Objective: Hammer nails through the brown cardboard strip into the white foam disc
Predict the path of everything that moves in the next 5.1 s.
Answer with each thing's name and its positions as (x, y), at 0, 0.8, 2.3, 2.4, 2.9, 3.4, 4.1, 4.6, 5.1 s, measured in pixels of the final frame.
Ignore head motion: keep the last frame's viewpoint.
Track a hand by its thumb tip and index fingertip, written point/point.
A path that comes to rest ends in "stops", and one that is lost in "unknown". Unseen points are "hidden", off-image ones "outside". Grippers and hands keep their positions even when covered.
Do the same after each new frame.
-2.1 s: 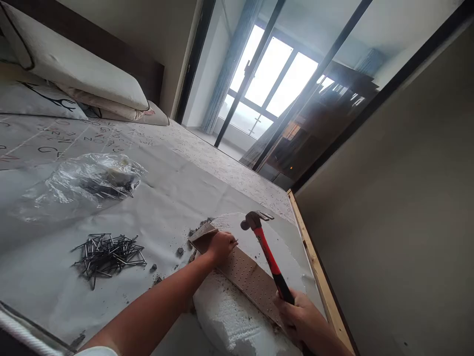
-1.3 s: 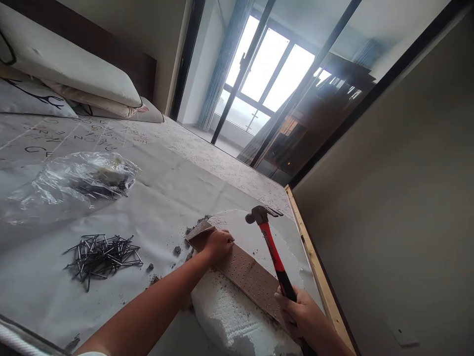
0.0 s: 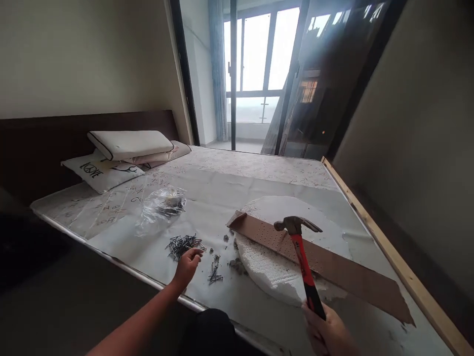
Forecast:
red and black claw hammer: (305, 269) (320, 283) (313, 263) (311, 264) (299, 241) (297, 229) (292, 228) (283, 243) (293, 255)
right hand: (300, 301)/(306, 318) (311, 303)/(316, 310) (307, 290)/(311, 300) (306, 291)/(311, 301) (294, 257)/(306, 264) (290, 249)/(300, 254) (287, 251)/(297, 254) (285, 258)/(293, 258) unknown

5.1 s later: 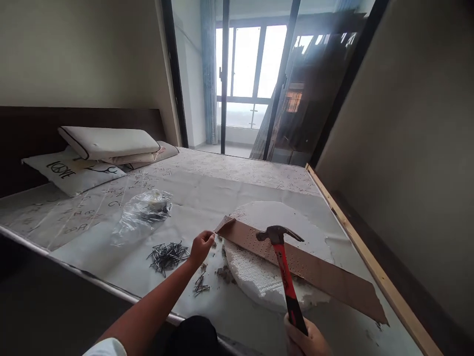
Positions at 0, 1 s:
red and black claw hammer: (282, 263) (311, 297)

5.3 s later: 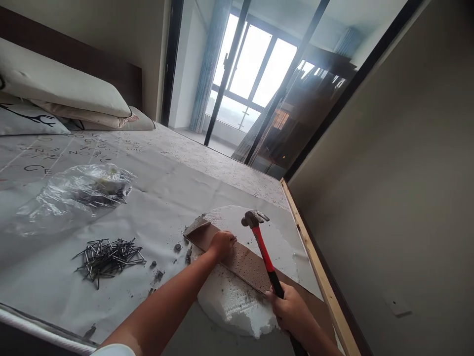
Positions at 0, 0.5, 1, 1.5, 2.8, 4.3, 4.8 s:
red and black claw hammer: (270, 268) (270, 267) (269, 287) (281, 338) (293, 336) (285, 299) (274, 270)
small metal nail: hidden hidden hidden hidden (218, 254) (242, 240) (239, 241)
left hand: (236, 240)/(235, 245) (230, 235)/(235, 229) (226, 227)/(229, 228) (153, 285)/(154, 284) (226, 253)/(219, 251) (243, 240)/(242, 244) (240, 240)/(241, 244)
right hand: (261, 293)/(271, 300) (262, 295)/(271, 299) (263, 336)/(268, 348) outside outside (275, 341)/(281, 353) (271, 294)/(280, 301)

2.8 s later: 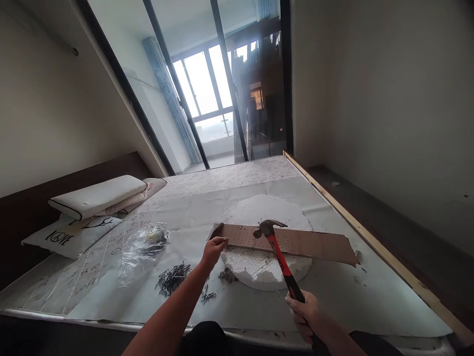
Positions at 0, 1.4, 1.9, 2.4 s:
red and black claw hammer: (284, 268) (285, 249) (262, 234) hidden
small metal nail: (227, 243) (247, 226) stops
left hand: (229, 240)/(229, 241) (248, 224)/(249, 228) stops
right hand: (282, 294)/(292, 304) (282, 278)/(294, 285) (262, 250)/(275, 252) unknown

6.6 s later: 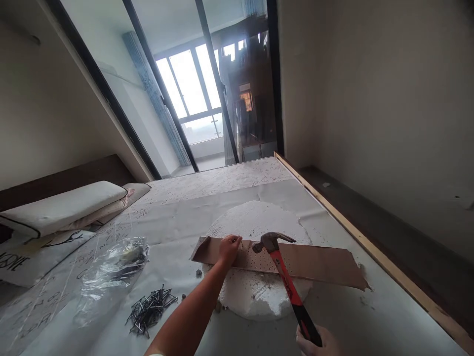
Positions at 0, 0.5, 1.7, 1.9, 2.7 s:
red and black claw hammer: hidden hidden (257, 268) (261, 258) (268, 277)
left hand: (241, 237)/(242, 242) (243, 241)/(244, 245) (241, 247)/(245, 250) (240, 248)/(244, 247) (184, 274)/(190, 268)

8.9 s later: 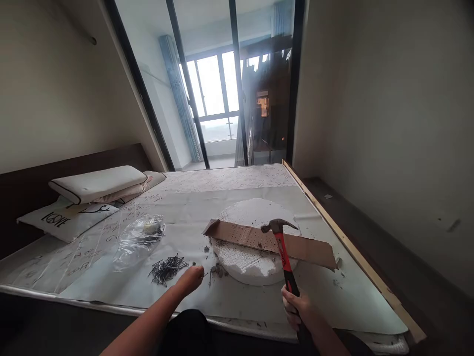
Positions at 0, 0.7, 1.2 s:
red and black claw hammer: (287, 265) (283, 256) (286, 254)
right hand: (282, 287)/(289, 302) (281, 276)/(285, 288) (284, 273)/(288, 287)

